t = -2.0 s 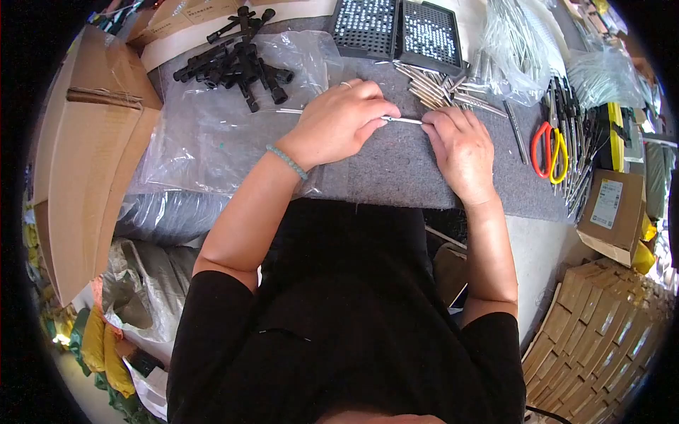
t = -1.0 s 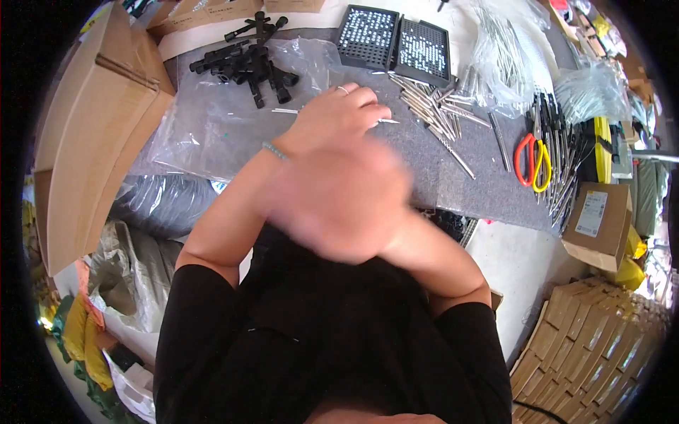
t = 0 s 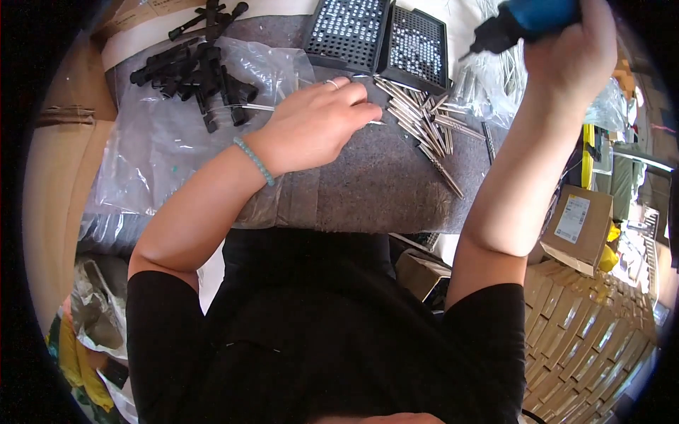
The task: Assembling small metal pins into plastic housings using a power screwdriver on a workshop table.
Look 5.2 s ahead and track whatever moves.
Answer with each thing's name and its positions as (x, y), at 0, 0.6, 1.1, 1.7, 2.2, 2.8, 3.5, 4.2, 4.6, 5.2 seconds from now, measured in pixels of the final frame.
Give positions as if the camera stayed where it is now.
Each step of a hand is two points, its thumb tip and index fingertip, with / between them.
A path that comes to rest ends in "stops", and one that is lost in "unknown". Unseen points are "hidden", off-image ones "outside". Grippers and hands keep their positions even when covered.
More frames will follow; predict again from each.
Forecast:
blue power screwdriver: outside (509, 19) (501, 17) (514, 36) (482, 57) (472, 51) (472, 48) (471, 52) stops
left hand: (356, 126)/(369, 117) (350, 131)/(370, 120) (349, 130)/(371, 119) (355, 124)/(369, 114) (356, 120)/(361, 109) (356, 121)/(355, 112) (355, 121)/(357, 112) stops

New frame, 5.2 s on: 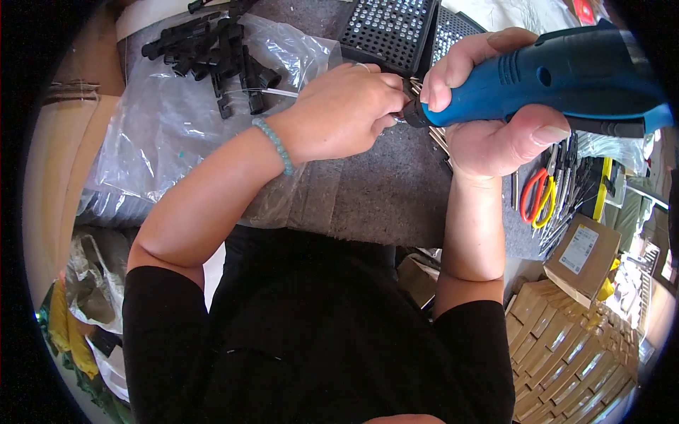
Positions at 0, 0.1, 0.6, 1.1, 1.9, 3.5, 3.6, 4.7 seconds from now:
blue power screwdriver: (536, 85) (536, 84) (557, 91) (546, 79) (539, 84) (565, 93) (566, 94) (556, 86)
left hand: (386, 118)/(393, 113) (387, 118)/(393, 113) (391, 121)/(401, 114) (387, 122)/(393, 112) (387, 123)/(393, 110) (403, 124)/(394, 115) stops
right hand: (572, 173)/(499, 28) (573, 176)/(503, 31) (612, 163)/(566, 33) (595, 147)/(515, 25) (589, 168)/(510, 37) (616, 147)/(532, 27) (616, 147)/(532, 27) (612, 138)/(536, 18)

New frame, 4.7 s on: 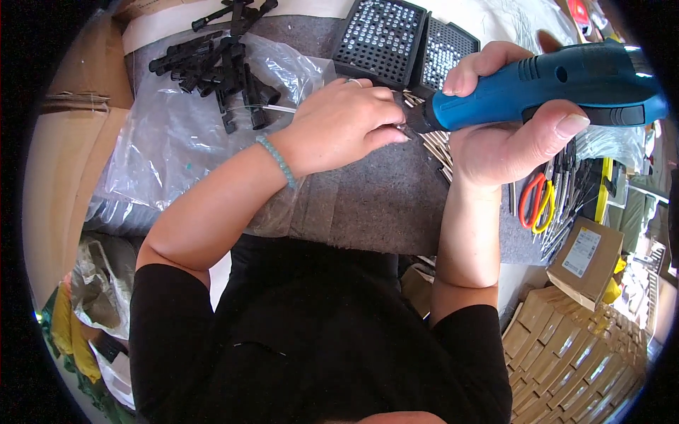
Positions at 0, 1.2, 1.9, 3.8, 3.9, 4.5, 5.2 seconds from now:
blue power screwdriver: (538, 88) (557, 98) (556, 100) (548, 96) stops
left hand: (395, 137)/(390, 127) (380, 139)/(390, 128) (375, 142)/(383, 133) (390, 143)/(390, 129) (390, 143)/(390, 129) (386, 135)/(394, 124) (384, 134)/(395, 119)
right hand: (594, 132)/(517, 22) (610, 179)/(572, 39) (609, 177)/(564, 46) (604, 167)/(554, 40) (603, 166)/(555, 39) (604, 168)/(574, 38) (602, 171)/(570, 36)

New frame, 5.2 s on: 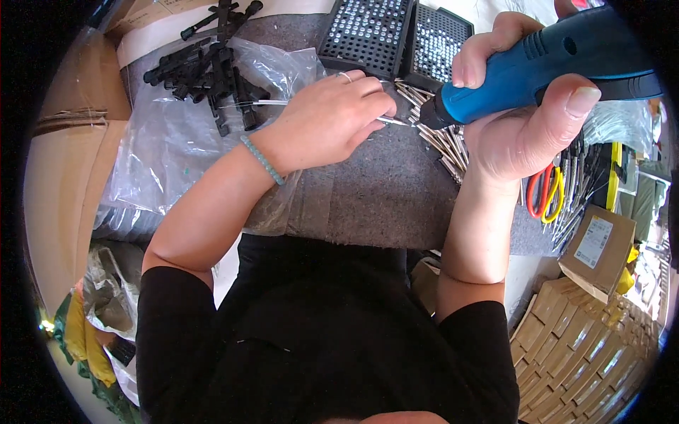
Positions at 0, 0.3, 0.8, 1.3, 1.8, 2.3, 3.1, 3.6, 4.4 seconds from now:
blue power screwdriver: (538, 67) (537, 66) (536, 66) (525, 62) (527, 64) (528, 66) (527, 65) (525, 64) (531, 60)
right hand: (607, 148)/(555, 3) (608, 148)/(554, 3) (607, 147)/(553, 0) (596, 136)/outside (602, 139)/outside (604, 142)/(550, 1) (602, 138)/(549, 0) (603, 138)/outside (596, 121)/(500, 16)

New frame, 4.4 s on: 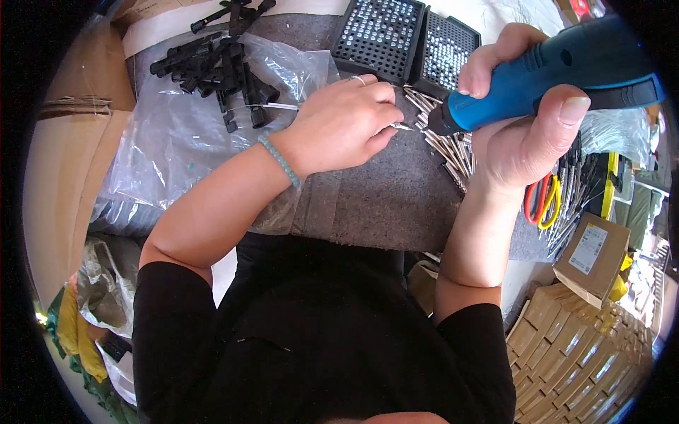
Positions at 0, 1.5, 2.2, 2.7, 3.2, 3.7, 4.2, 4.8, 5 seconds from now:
blue power screwdriver: (541, 77) (556, 72) outside outside outside (537, 77) (526, 70) (524, 69) (520, 68)
left hand: (387, 133)/(392, 122) (405, 123)/(403, 106) (392, 140)/(404, 108) (391, 139)/(403, 106) (385, 133)/(399, 107) (386, 133)/(395, 124) (389, 131)/(391, 121) stops
right hand: (597, 137)/(514, 33) (605, 90)/(596, 36) outside outside unknown

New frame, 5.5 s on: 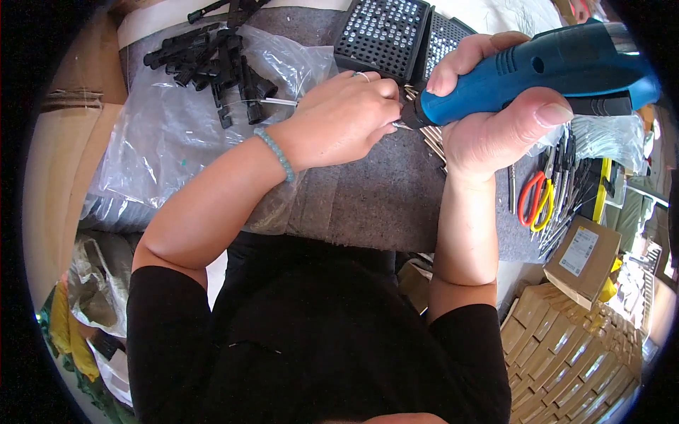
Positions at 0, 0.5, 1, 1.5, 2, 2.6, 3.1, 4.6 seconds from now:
blue power screwdriver: (527, 76) (531, 80) (584, 111) (581, 101) (574, 78) outside outside (559, 56)
left hand: (389, 129)/(386, 122) (386, 130)/(385, 123) (388, 131)/(395, 123) (391, 141)/(397, 131) (389, 140)/(396, 128) (390, 142)/(398, 130) (391, 142)/(397, 130) (404, 103)/(400, 86)
right hand: (574, 131)/(478, 31) (574, 147)/(467, 29) (622, 158)/(564, 57) (610, 121)/(574, 68) (611, 97)/(572, 44) outside outside (638, 114)/(543, 4)

